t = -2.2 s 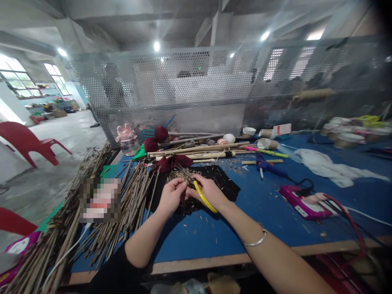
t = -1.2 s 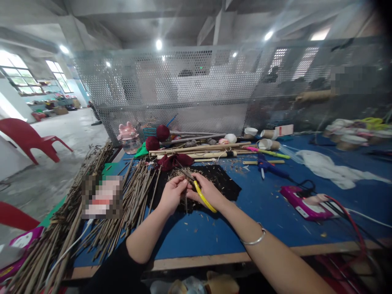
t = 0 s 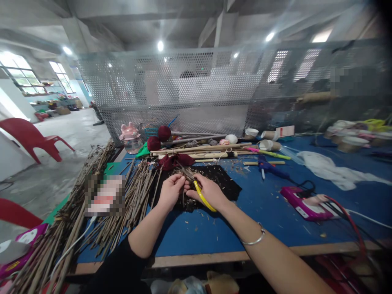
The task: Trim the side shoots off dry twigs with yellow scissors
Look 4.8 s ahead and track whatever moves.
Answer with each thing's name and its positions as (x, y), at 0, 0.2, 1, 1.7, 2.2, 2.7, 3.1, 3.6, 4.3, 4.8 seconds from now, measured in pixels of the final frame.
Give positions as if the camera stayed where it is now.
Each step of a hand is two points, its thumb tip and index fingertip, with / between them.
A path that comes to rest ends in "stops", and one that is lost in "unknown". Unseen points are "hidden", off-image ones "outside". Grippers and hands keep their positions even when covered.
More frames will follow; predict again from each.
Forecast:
thin dry twig: (184, 192) (185, 191) (189, 190) (188, 185) (188, 186) (186, 183) stops
left hand: (188, 178)/(187, 177) (188, 178)/(188, 179) (194, 182)/(196, 183) (191, 181)/(192, 181) (190, 180)/(192, 179) (189, 179)/(189, 177) (190, 179)/(191, 178) (190, 180)/(192, 179) (190, 182)/(192, 182) (188, 180)/(189, 178)

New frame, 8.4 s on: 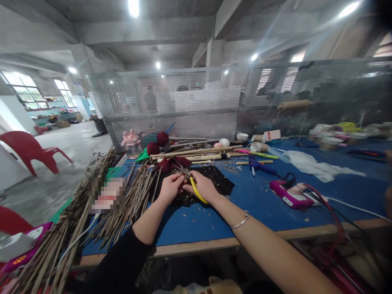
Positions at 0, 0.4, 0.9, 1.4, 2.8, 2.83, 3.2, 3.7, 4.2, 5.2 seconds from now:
yellow and red handled scissors: (192, 183) (194, 182) (193, 183) (192, 183) (192, 183) (192, 183) (193, 183) (193, 183) (191, 184) (199, 177)
left hand: (186, 176)/(187, 177) (188, 177)/(189, 176) (186, 176)/(186, 174) (185, 176)/(186, 177) (184, 175)/(183, 177) (184, 176)/(182, 177) (181, 174)/(180, 173) (185, 175)/(184, 175) (183, 175)/(182, 173) (190, 183)/(192, 184)
right hand: (185, 187)/(187, 176) (185, 186)/(187, 174) (186, 184)/(187, 178) (185, 185)/(187, 177) (185, 186)/(187, 177) (185, 186)/(188, 178) (186, 187)/(188, 175) (185, 186)/(187, 177) (185, 186)/(187, 179) (193, 178)/(189, 171)

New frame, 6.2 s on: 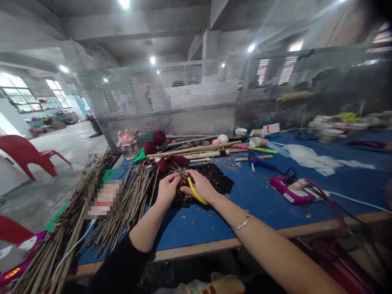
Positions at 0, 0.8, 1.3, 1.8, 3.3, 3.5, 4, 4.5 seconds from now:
yellow and red handled scissors: (190, 183) (190, 185) (191, 183) (191, 184) (198, 176) (198, 176) (200, 174) (201, 174)
straight brown dry twig: (153, 189) (153, 189) (153, 189) (153, 189) (153, 189) (153, 189) (156, 185) (182, 165)
left hand: (181, 176)/(183, 175) (177, 174)/(180, 175) (180, 174)/(181, 174) (178, 174)/(179, 175) (137, 175)/(133, 167) (140, 178)/(138, 171) (161, 180)/(159, 176) (187, 166)/(182, 166)
right hand: (181, 188)/(184, 173) (182, 189)/(185, 174) (183, 185)/(185, 177) (184, 184)/(186, 180) (193, 176)/(195, 171) (193, 175)/(195, 170) (195, 174)/(196, 167) (190, 179)/(191, 172)

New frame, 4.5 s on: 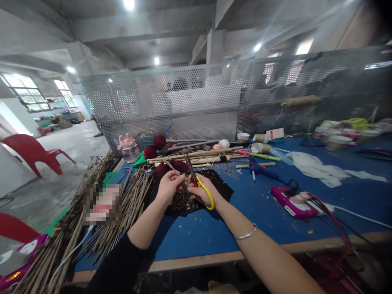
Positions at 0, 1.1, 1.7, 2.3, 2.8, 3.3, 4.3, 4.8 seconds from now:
straight brown dry twig: (179, 174) (180, 174) (183, 172) (189, 176) (186, 184) (186, 184) (187, 187) (192, 185)
left hand: (184, 175)/(179, 174) (176, 176)/(178, 179) (182, 179)/(182, 184) (181, 178)/(181, 179) (188, 184)/(190, 188) (187, 184)/(189, 187) (188, 190)/(190, 189) (168, 175)/(169, 175)
right hand: (187, 189)/(188, 181) (188, 189)/(188, 181) (193, 184)/(192, 177) (191, 180)/(193, 174) (188, 184)/(188, 178) (187, 183)/(188, 178) (189, 183)/(190, 177) (193, 176)/(187, 188)

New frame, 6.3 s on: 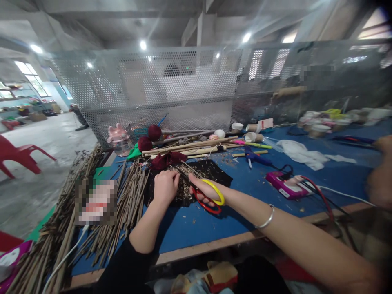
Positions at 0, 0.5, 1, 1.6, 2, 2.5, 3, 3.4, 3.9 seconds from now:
yellow and red handled scissors: (198, 187) (200, 190) (203, 184) (208, 180) (217, 178) (215, 184) (216, 182) (209, 194) (198, 163)
straight brown dry twig: (187, 179) (188, 180) (191, 177) (196, 173) (198, 171) (202, 185) (201, 182) (182, 178) (189, 217)
left hand: (179, 175)/(179, 177) (179, 175)/(179, 176) (176, 175)/(175, 178) (168, 171)/(165, 169) (171, 169)/(168, 167) (168, 163)/(169, 166) (168, 163)/(169, 160) (176, 167)/(179, 167) (184, 172)/(182, 177)
right hand: (190, 173)/(192, 193) (192, 176)/(193, 194) (192, 189)/(204, 195) (213, 184)/(206, 177) (212, 184)/(208, 174) (211, 192)/(205, 179) (210, 190)/(208, 177) (199, 205)/(197, 191) (189, 163)/(190, 161)

